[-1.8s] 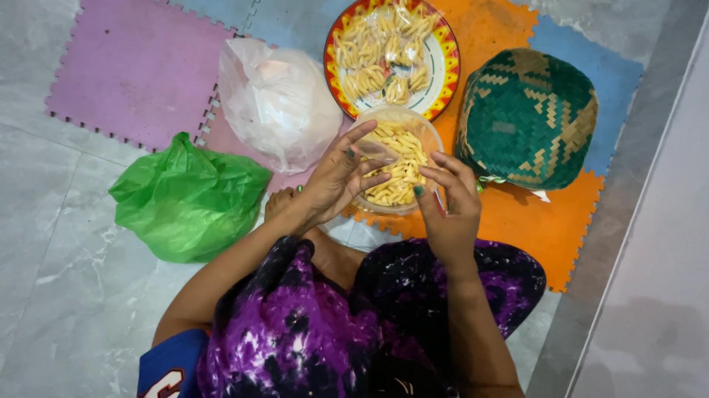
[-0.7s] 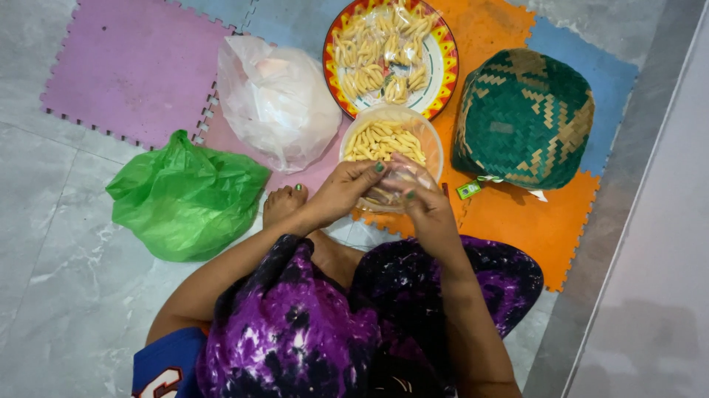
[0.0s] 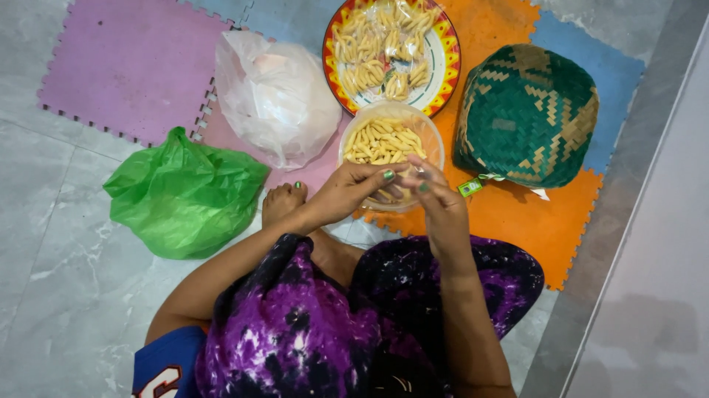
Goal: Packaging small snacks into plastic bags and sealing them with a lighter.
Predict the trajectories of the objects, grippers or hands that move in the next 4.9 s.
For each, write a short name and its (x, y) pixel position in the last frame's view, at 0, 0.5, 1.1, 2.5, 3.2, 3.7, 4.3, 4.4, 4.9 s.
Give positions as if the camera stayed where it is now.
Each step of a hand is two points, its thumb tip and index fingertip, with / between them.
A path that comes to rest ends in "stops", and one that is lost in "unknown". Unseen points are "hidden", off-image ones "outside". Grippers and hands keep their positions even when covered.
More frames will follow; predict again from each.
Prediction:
small clear plastic bag: (401, 181) (406, 182) (395, 178) (370, 168) (348, 147) (348, 147) (351, 146) (351, 146) (363, 154)
yellow snack stick: hidden hidden hidden hidden hidden hidden (400, 155) (405, 161) (375, 170)
left hand: (388, 175)/(404, 164) (407, 216)/(413, 140) (400, 205)/(405, 135) (343, 130)/(371, 135) (307, 115)/(336, 118) (310, 115)/(337, 119) (309, 114)/(336, 120) (309, 115)/(336, 121) (327, 118)/(352, 125)
right hand: (420, 182)/(403, 176) (435, 184)/(405, 185) (404, 213)/(394, 178) (377, 199)/(379, 162) (398, 163)/(400, 140) (391, 166)/(392, 150) (405, 163)/(399, 146) (409, 169)/(409, 146) (389, 177)/(391, 153)

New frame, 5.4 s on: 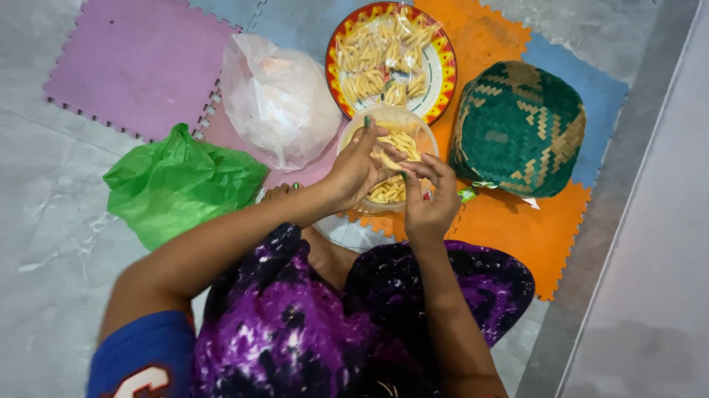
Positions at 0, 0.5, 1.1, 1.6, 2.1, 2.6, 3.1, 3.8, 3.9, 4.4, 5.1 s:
small clear plastic bag: (382, 156) (407, 160) (399, 157) (393, 162) (374, 151) (367, 139) (372, 143) (388, 148) (390, 152) (394, 154) (396, 158)
yellow snack stick: (390, 164) (405, 171) (396, 159) hidden hidden hidden hidden hidden hidden hidden hidden
left hand: (364, 119)/(382, 132) (409, 114)/(414, 143) (383, 120)/(404, 139) (380, 130)/(397, 149) (356, 113)/(378, 135) (339, 103)/(368, 123) (342, 107)/(371, 128) (365, 113)/(388, 135) (367, 115)/(390, 136) (371, 119)/(395, 140) (383, 121)/(403, 145)
right hand: (405, 170)/(421, 154) (412, 181)/(418, 198) (414, 184)/(418, 185) (389, 199)/(394, 166) (441, 179)/(453, 156) (407, 168)/(406, 157) (408, 166)/(407, 150) (422, 179)/(421, 169) (415, 178)/(416, 171) (417, 177)/(414, 167) (391, 185)/(401, 161)

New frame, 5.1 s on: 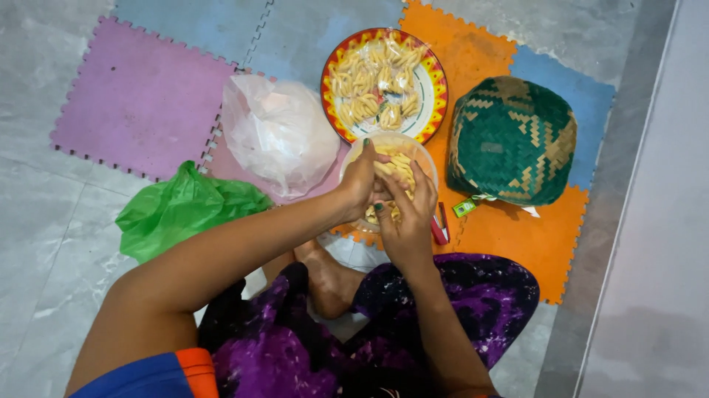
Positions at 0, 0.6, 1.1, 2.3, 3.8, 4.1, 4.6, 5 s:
small clear plastic bag: (381, 174) (368, 167) (335, 186) (350, 179) (365, 187) (363, 186) (363, 182) (358, 182)
left hand: (364, 140)/(387, 160) (349, 136)/(369, 153) (312, 158)/(338, 173) (321, 150)/(352, 165) (348, 158)/(361, 175) (349, 158)/(359, 175) (341, 153)/(353, 171) (334, 152)/(349, 169)
right hand: (374, 200)/(383, 176) (418, 191)/(418, 175) (356, 209)/(358, 188) (405, 201)/(409, 193) (364, 214)/(363, 191) (364, 214)/(367, 188) (418, 194)/(415, 176) (405, 197)/(402, 182)

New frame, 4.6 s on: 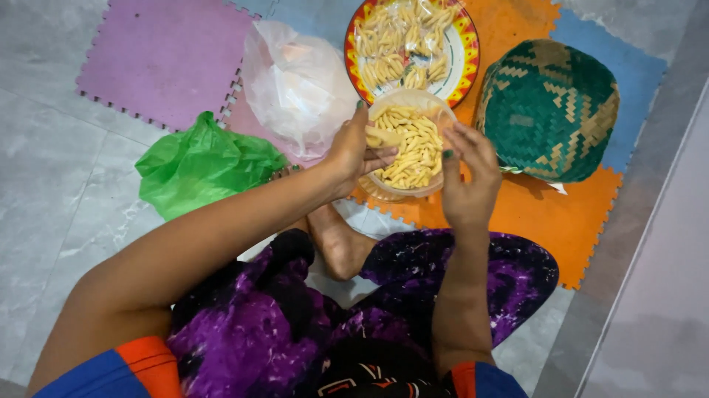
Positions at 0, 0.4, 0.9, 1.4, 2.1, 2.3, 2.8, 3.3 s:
yellow snack stick: hidden hidden hidden hidden hidden (407, 158) (412, 160) (426, 140)
right hand: (442, 151)/(441, 131) (426, 157)/(425, 141) (421, 163)/(422, 149) (415, 166)/(422, 150) (413, 163)/(417, 161) (408, 165)/(415, 155) (410, 164)/(414, 161) (434, 147)/(437, 144)

